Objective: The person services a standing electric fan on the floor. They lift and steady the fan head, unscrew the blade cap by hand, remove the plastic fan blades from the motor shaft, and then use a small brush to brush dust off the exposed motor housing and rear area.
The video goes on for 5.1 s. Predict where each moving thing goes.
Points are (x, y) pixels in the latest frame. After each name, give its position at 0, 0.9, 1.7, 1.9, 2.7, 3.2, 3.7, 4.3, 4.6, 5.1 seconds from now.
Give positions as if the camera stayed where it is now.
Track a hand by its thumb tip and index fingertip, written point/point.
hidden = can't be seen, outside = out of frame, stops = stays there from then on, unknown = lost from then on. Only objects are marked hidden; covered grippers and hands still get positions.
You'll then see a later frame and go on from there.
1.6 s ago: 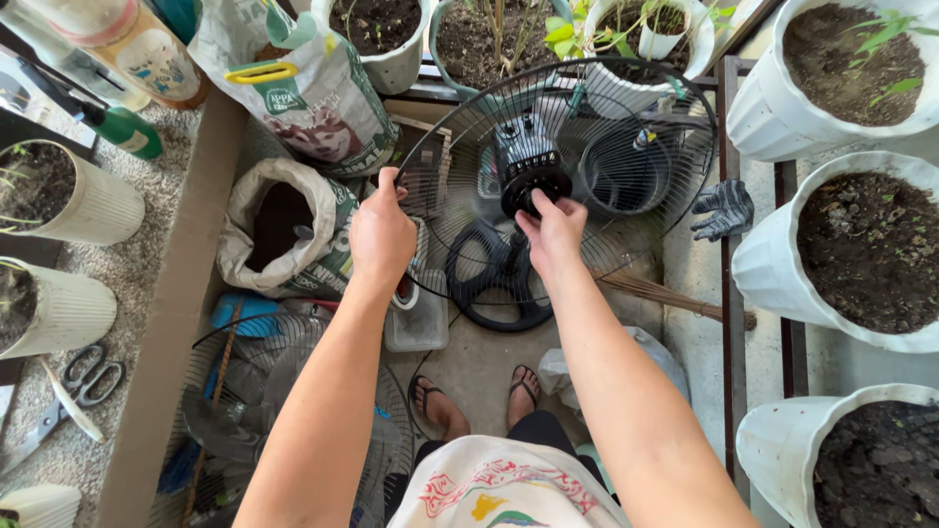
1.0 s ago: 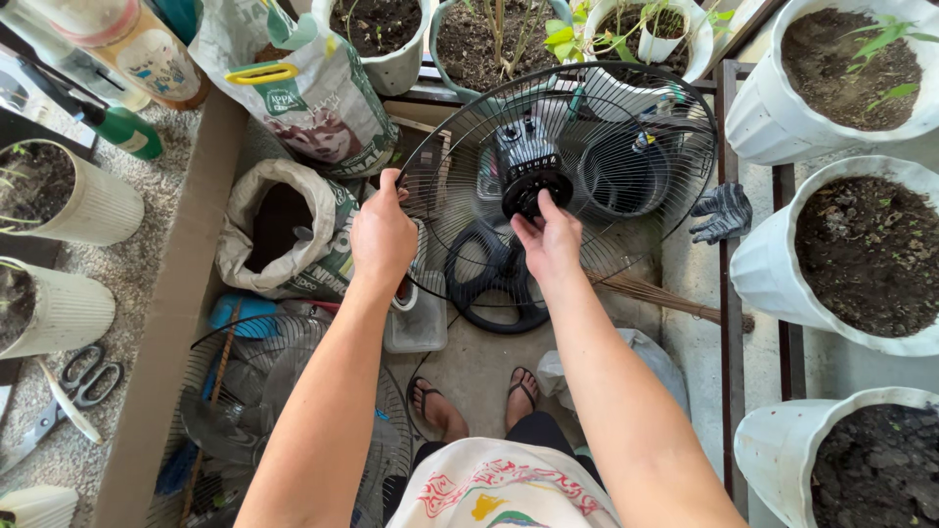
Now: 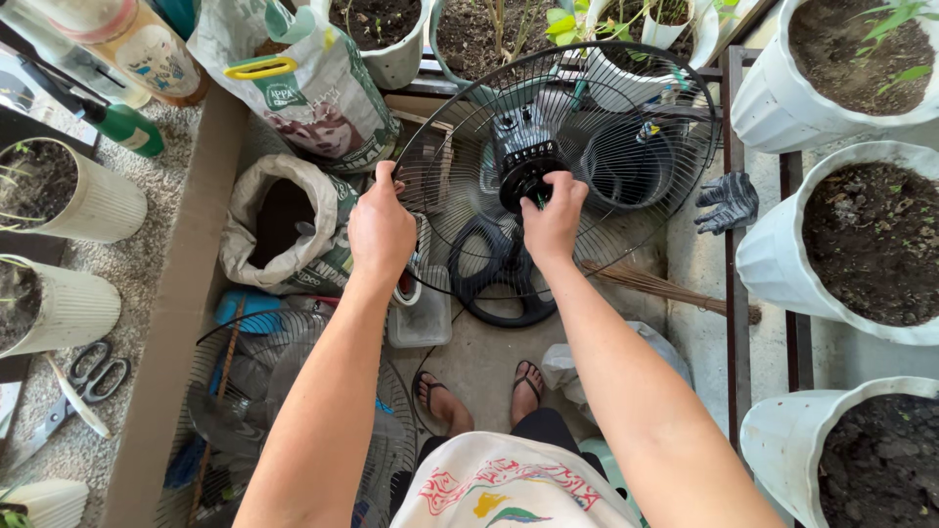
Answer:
black plastic locking nut: (538, 192) (542, 196) (541, 195) (544, 190) (543, 190) (543, 196) (556, 232) (550, 234) (564, 242) (407, 354)
left hand: (390, 207)/(392, 168) (394, 209)/(394, 169) (395, 205)/(395, 169) (394, 209)/(395, 170) (394, 208)/(395, 169) (394, 209)/(395, 170) (394, 208)/(396, 171) (400, 211)/(401, 179) (403, 202)/(389, 174) (402, 370)/(387, 354)
right hand: (523, 197)/(550, 173) (535, 191)/(571, 195) (541, 170)/(540, 187) (524, 191)/(559, 175) (518, 198)/(552, 176) (539, 184)/(562, 189) (568, 246)/(576, 234) (563, 213)/(557, 206) (578, 233)/(578, 222) (420, 342)/(409, 330)

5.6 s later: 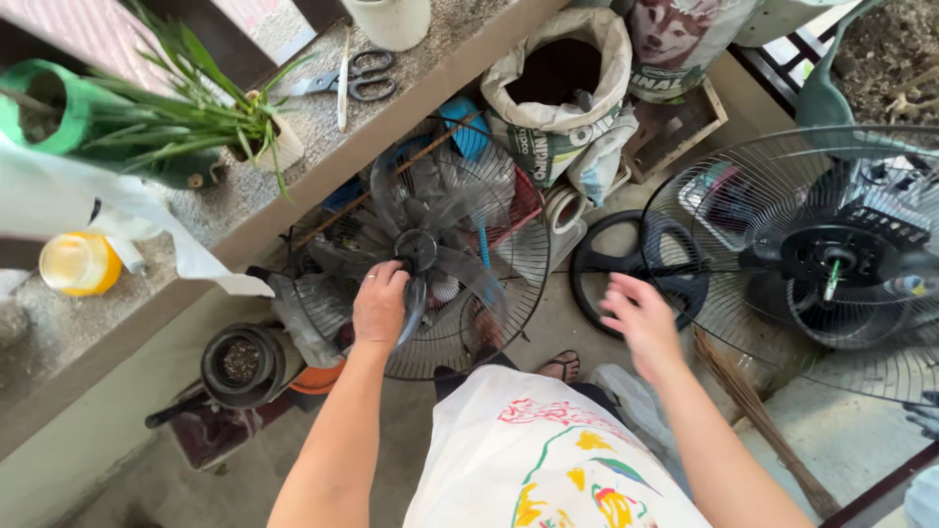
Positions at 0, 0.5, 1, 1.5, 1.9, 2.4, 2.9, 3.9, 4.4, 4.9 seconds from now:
black wire rear fan grille: (829, 261) (829, 261) (828, 252) (794, 285) (766, 363) (701, 397) (676, 240) (466, 268) (450, 276) (443, 277)
black plastic locking nut: (402, 268) hidden hidden hidden hidden hidden hidden (395, 309) stops
left hand: (399, 284)/(404, 274) (663, 172)/(653, 141) (687, 151)/(679, 139) (646, 174)/(648, 161) (538, 212)/(603, 219) (422, 198)/(487, 243) (423, 45)/(438, 17) (370, 219)/(357, 195) (372, 193)/(367, 179) (350, 117)/(346, 108)
right hand: (613, 296)/(613, 279) outside outside outside outside outside (905, 465)/outside (596, 321)/(593, 322) (563, 344)/(558, 346) (548, 348)/(540, 349)

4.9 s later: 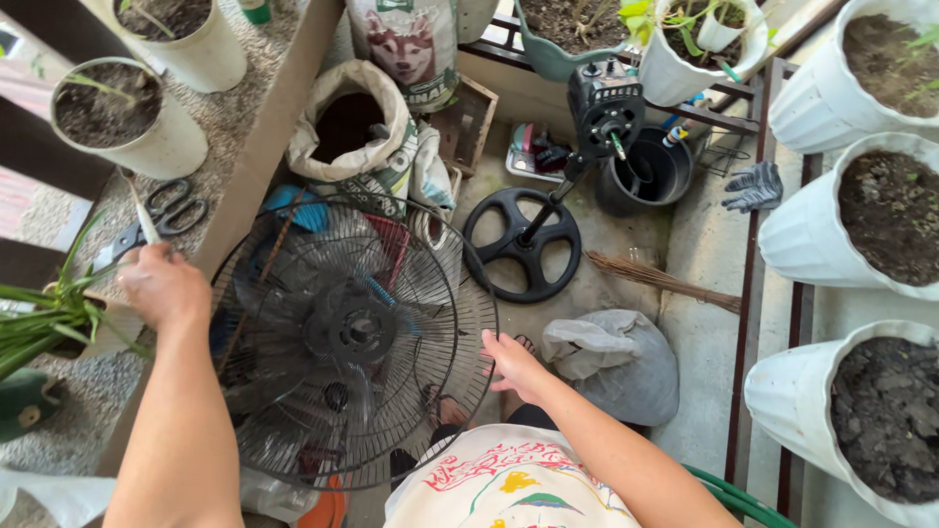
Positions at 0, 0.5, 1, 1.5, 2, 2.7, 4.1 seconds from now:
black wire rear fan grille: (357, 331) (378, 283) stops
white toothbrush: (144, 217) (120, 226) (578, 199) (641, 198) (645, 165) (644, 135) (659, 102)
left hand: (176, 250)/(168, 245) (154, 263)/(141, 255) (576, 261)/(565, 255) (620, 91)/(625, 69) (613, 93)/(615, 84) (615, 92)/(611, 85) (616, 96)/(610, 93)
right hand: (482, 328)/(478, 337) (531, 308)/(533, 306) (579, 221)/(561, 213) (642, 210)/(641, 200) (652, 173)/(655, 167) (656, 141)/(665, 141) (666, 109)/(675, 109)

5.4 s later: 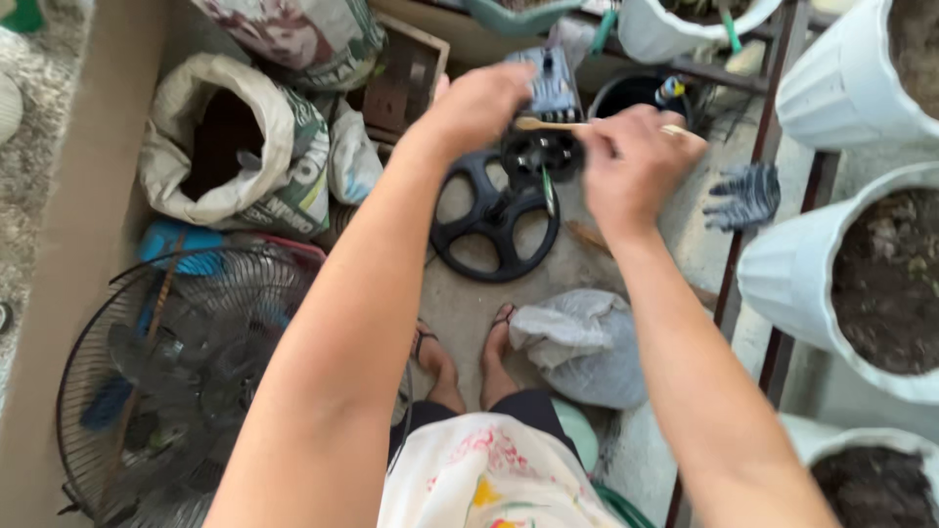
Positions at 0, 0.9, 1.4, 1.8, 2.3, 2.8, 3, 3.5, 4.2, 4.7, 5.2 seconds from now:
white toothbrush: (560, 126) (549, 138) (516, 172) (518, 123) (531, 147) (592, 230) (580, 192) (556, 192) (586, 166) (587, 142) (583, 183)
black standing fan with motor head: (543, 114) (529, 113) (513, 102) (515, 112) (512, 116) (532, 115) (537, 117) (559, 120) (566, 115) stops
left hand: (530, 69)/(539, 65) (528, 207)/(548, 203) (559, 188)/(583, 194) (560, 188)/(584, 195) (495, 102)/(497, 68) (530, 117)/(530, 90) (526, 125)/(525, 100) (519, 129)/(522, 99) (511, 129)/(516, 103) (514, 132)/(516, 104) (528, 163)/(510, 118)
right hand: (577, 130)/(589, 137) (579, 136)/(581, 142) (512, 142)/(521, 141) (532, 118)/(530, 118) (567, 131)/(568, 141) (602, 230)/(615, 221) (590, 202)/(593, 199) (596, 189)/(604, 185) (615, 168)/(623, 170) (621, 151)/(627, 152) (591, 217)/(593, 204)

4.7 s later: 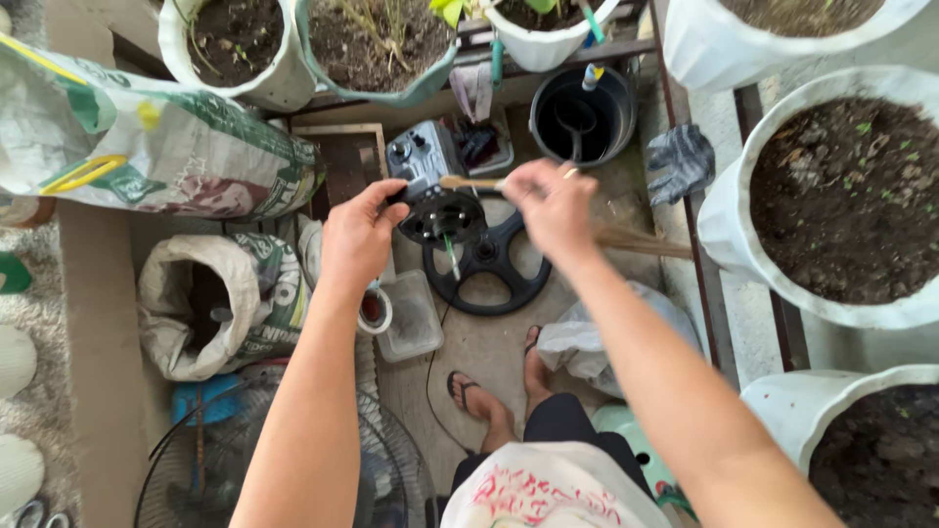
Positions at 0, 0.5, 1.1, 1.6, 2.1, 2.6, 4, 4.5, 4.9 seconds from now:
white toothbrush: (481, 183) (499, 217) (562, 178) hidden hidden hidden (515, 201) (390, 155) (352, 151)
black standing fan with motor head: (433, 182) (437, 176) (447, 178) (443, 178) (468, 175) (488, 227) (480, 214) (406, 210) (374, 203)
left hand: (405, 208)/(399, 183) (438, 223)/(402, 195) (434, 220)/(405, 189) (442, 221)/(413, 198) (443, 207)/(429, 154) (462, 209)/(451, 170) (446, 201)/(434, 160) (360, 195)/(362, 163) (326, 188)/(329, 158)
right hand: (515, 179)/(522, 177) (518, 246)/(518, 231) (561, 215)/(549, 217) (449, 195)/(439, 215) (473, 197)/(458, 200) (484, 212)/(467, 196) (545, 193)/(543, 185) (413, 140)/(423, 131) (367, 140)/(377, 130)

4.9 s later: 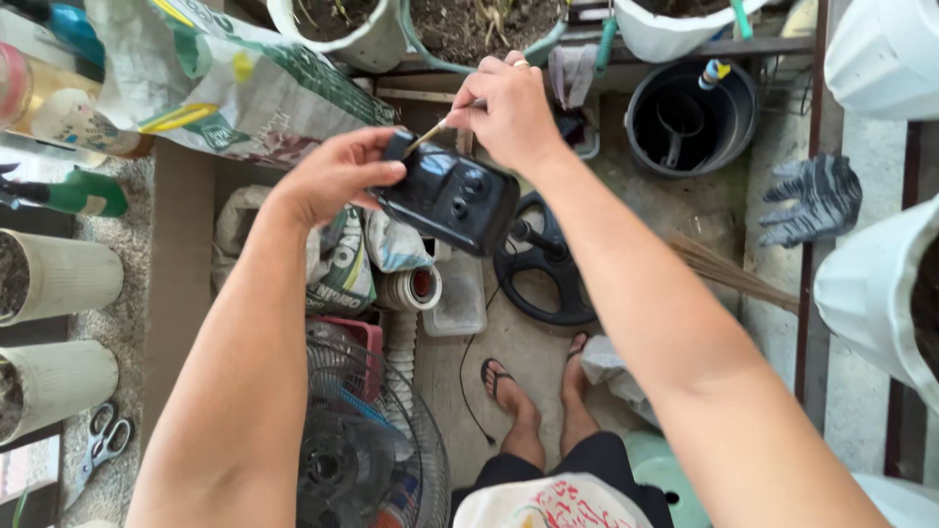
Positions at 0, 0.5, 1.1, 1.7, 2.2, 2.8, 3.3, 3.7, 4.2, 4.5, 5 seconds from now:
white toothbrush: (433, 132) (426, 120) (443, 132) (457, 140) (509, 154) (553, 214) (593, 192) (581, 233) (553, 256) (576, 218) (604, 184)
black standing fan with motor head: (446, 192) (435, 194) (449, 195) (472, 202) (518, 214) (563, 240) (574, 242) (577, 238) (566, 226) (571, 238) (574, 243)
left hand: (400, 168)/(408, 135) (383, 169)/(384, 129) (399, 175)/(386, 118) (426, 181)/(411, 124) (480, 195)/(462, 129) (530, 217)/(516, 157) (540, 269)/(470, 173) (519, 242)/(511, 163) (535, 217)/(500, 146) (527, 226)/(497, 154) (523, 228)/(495, 158)
right hand: (452, 121)/(465, 112) (454, 112)/(464, 103) (468, 121)/(484, 115) (465, 132)/(480, 125) (514, 148)/(528, 134) (585, 196)/(604, 193) (614, 186)/(621, 184) (603, 227)/(611, 216) (572, 247)/(586, 251) (589, 217)/(606, 210) (627, 187)/(649, 181)

